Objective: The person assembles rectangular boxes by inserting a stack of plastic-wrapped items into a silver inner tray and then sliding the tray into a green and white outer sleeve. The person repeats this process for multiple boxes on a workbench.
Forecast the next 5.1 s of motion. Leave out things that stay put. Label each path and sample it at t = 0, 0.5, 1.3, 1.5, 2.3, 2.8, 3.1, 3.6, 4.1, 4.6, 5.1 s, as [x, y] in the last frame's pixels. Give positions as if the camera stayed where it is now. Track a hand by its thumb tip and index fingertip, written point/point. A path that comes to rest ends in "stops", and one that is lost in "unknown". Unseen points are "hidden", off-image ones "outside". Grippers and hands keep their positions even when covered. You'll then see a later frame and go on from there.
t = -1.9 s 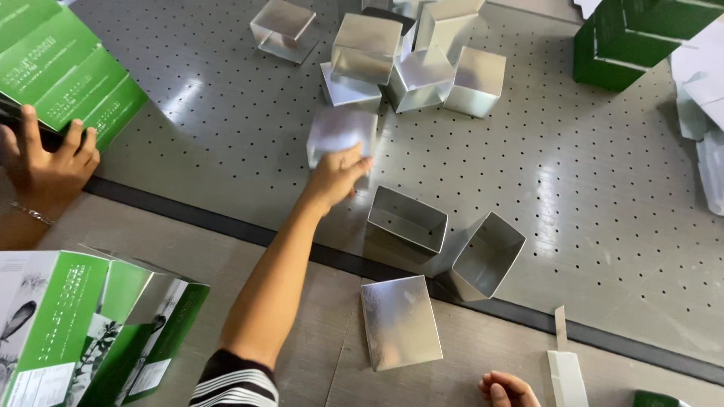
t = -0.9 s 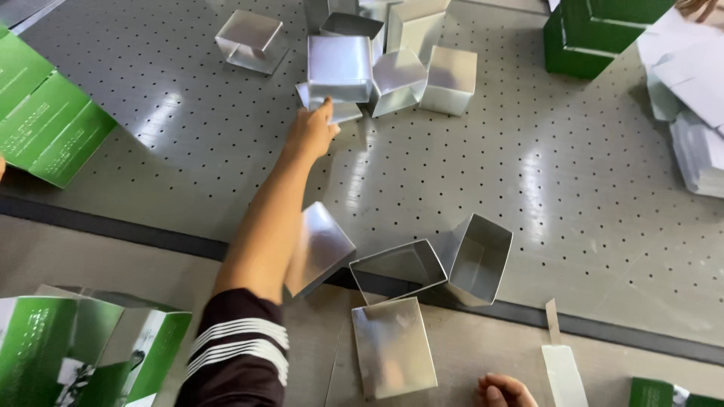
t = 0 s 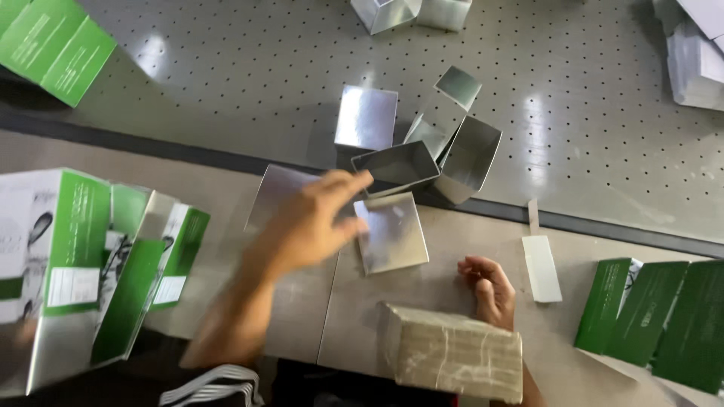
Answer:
silver rectangular sleeve: [391, 232] [387, 233] [348, 309] [349, 306] [348, 302] [328, 343] [355, 352] outside [495, 380] [524, 374] [491, 385]
tape-wrapped brown block: [452, 353] [449, 325] [458, 269] [464, 302] stops
green and white printed box: hidden outside outside outside [560, 354] [441, 369] [448, 385] stops
left hand: [362, 228]/[371, 179] [379, 292]/[381, 241] [327, 374]/[342, 326] [335, 374]/[339, 325] [336, 371]/[296, 324] [224, 385]/[221, 345] [240, 392]/[236, 357] outside/[355, 400] outside outside outside
right hand: [488, 288]/[472, 266] [440, 354]/[452, 353] [437, 291]/[474, 251] [448, 311]/[494, 272] unknown

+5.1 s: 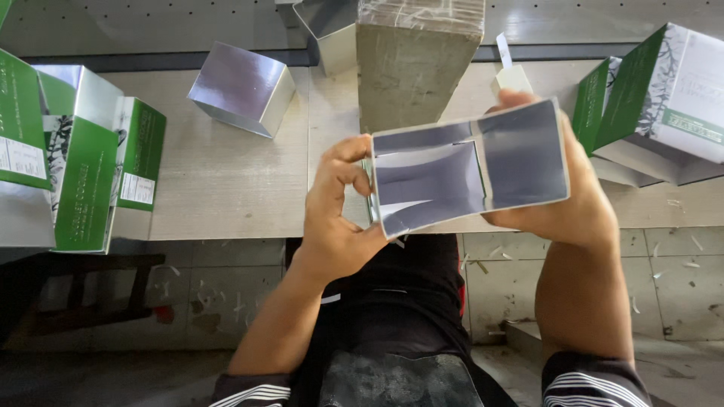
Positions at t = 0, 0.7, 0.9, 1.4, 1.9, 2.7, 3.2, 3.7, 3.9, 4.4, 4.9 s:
silver rectangular sleeve: [468, 167] [455, 207] [457, 229] [462, 210] [453, 176] [503, 137] [531, 12] [409, 112] [414, 140] hidden hidden
tape-wrapped brown block: [416, 59] [416, 59] [416, 59] [416, 59] [416, 59] [416, 59] [402, 62] [394, 170] [403, 176] hidden hidden
green and white printed box: [430, 184] [422, 210] [420, 214] [419, 212] [416, 216] [653, 171] [671, 58] [612, 10] outside [438, 128] [445, 123]
left hand: [405, 219]/[365, 201] [401, 237]/[359, 222] [397, 229]/[361, 234] [419, 262]/[371, 233] [410, 229]/[366, 220] [447, 218]/[443, 166] [387, 114]/[358, 60] [380, 193]/[366, 141] [378, 198]/[321, 108] [382, 204]/[341, 114] [396, 205]/[345, 120]
right hand: [476, 207]/[511, 105] [468, 238]/[504, 144] [468, 262]/[495, 177] [459, 241]/[491, 156] [456, 229]/[462, 212] [570, 231]/[552, 175] [661, 148]/[658, 143] [653, 149]/[661, 101] [564, 87]/[613, 1] [431, 198]/[439, 149] [414, 209]/[436, 194]

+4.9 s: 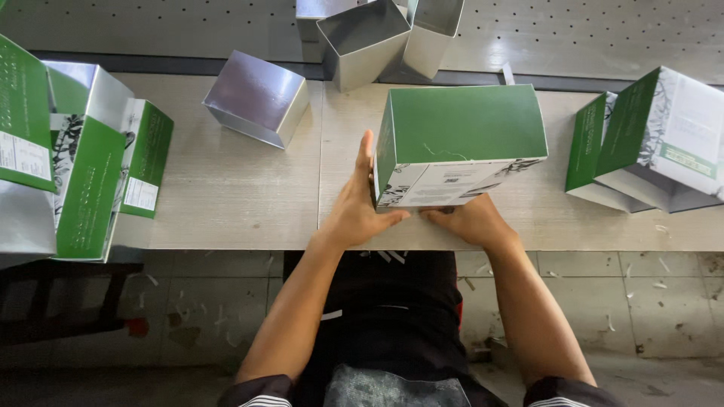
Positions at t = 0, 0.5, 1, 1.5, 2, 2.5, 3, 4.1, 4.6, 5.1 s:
green and white printed box: [458, 145] [425, 159] [419, 166] [422, 171] [416, 172] [422, 172] [443, 153] [448, 158] [430, 134] [428, 125]
left hand: [412, 223]/[367, 137] [408, 218]/[365, 141] [406, 218]/[368, 141] [405, 217]/[376, 159] [405, 218]/[379, 163] [404, 217]/[376, 148] [408, 223]/[385, 160] [400, 224]/[396, 173] [400, 209]/[390, 162] [399, 201]/[384, 152]
right hand: [424, 227]/[445, 213] [396, 147]/[408, 6] [366, 136]/[373, 5] [348, 149]/[357, 60] [347, 142]/[355, 63] [348, 142]/[358, 64] [401, 215]/[481, 180] [452, 245]/[429, 228] [443, 209]/[430, 186] [434, 197]/[438, 140]

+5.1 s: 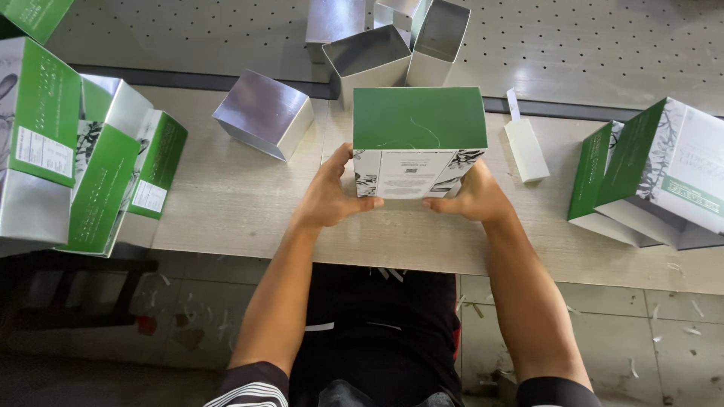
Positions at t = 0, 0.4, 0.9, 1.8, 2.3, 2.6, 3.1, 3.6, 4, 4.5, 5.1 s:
silver rectangular sleeve: hidden hidden [393, 136] [356, 293] [314, 288] [287, 353] [314, 341] [298, 350] [280, 359] [2, 47] [2, 47]
green and white printed box: [419, 141] [420, 132] [145, 39] [311, 181] [268, 173] [331, 227] [331, 225] [247, 262] [241, 343] outside outside
green and white box with silver base: [36, 138] [36, 138] [36, 138] [36, 138] [36, 138] [36, 138] [7, 143] [56, 156] stops
left hand: [386, 214]/[373, 165] [392, 187]/[371, 118] [29, 161]/[87, 13] [208, 246]/[214, 195] [164, 258]/[169, 206] [225, 292]/[236, 232] [17, 225]/outside [75, 367]/outside outside/[156, 366] outside [336, 225]/[303, 163]
right hand: [424, 213]/[430, 157] [426, 206]/[440, 159] [460, 361]/[435, 267] [326, 298]/[309, 277] [327, 322]/[337, 311] [344, 340]/[364, 267] [354, 331]/[367, 266] [315, 334]/[309, 273] [320, 350]/[307, 297] [346, 351]/[336, 294] [418, 295]/[425, 266]

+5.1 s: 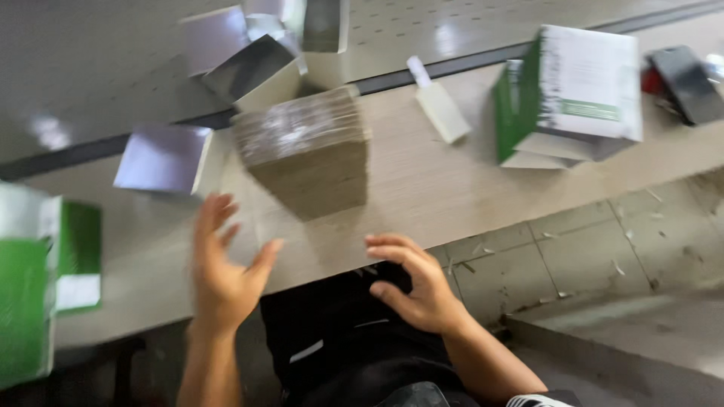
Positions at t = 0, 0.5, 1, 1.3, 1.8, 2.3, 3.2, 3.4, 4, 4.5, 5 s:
silver rectangular sleeve: [167, 159] [167, 159] [169, 169] [185, 168] [179, 145] [214, 249] [198, 184] [175, 203] [295, 221] [337, 172] [346, 189]
tape-wrapped brown block: [308, 150] [309, 122] [293, 124] stops
green and white printed box: [579, 93] [579, 93] [490, 234] [308, 228] [278, 247] stops
left hand: [278, 251]/[218, 206] [339, 187]/[301, 163] [154, 228]/[130, 192] [146, 202]/[135, 172] [123, 208]/[91, 174] [151, 238]/[194, 211] [180, 242]/[179, 220] [191, 263]/[100, 212] [147, 236]/[182, 213] [281, 269]/[212, 262] [293, 263]/[250, 260]
right hand: [373, 290]/[371, 260] [561, 147]/[590, 125] [545, 219]/[556, 218] [396, 224]/[354, 229] [347, 235]/[329, 229] [329, 287]/[342, 193] [402, 261]/[411, 165] [415, 250]/[445, 170] [349, 246]/[354, 122] [350, 241]/[351, 219] [342, 226]/[350, 159]

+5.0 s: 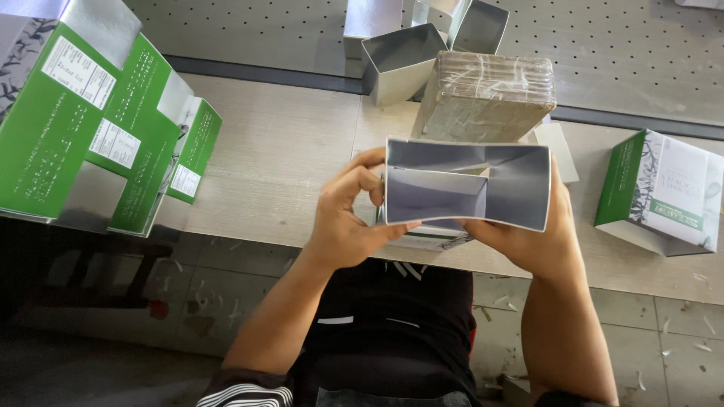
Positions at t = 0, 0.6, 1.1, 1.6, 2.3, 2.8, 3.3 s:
silver rectangular sleeve: [467, 187] [464, 236] [465, 235] [461, 192] [528, 198] [599, 120] [539, 126]
tape-wrapped brown block: [486, 99] [486, 99] [486, 99] [486, 99] [486, 99] [486, 99] [454, 182]
green and white printed box: [433, 211] [432, 217] [438, 209] [437, 234] [541, 276] outside outside
left hand: [413, 231]/[377, 212] [421, 238]/[378, 241] [428, 248]/[379, 246] [427, 236]/[375, 228] [507, 279]/[506, 234] [460, 169]/[415, 91] [434, 216]/[417, 148]
right hand: [461, 217]/[502, 160] [468, 263]/[505, 205] [477, 251]/[499, 205] [450, 257]/[477, 213] [518, 299]/[482, 241] [687, 236]/[699, 203] outside

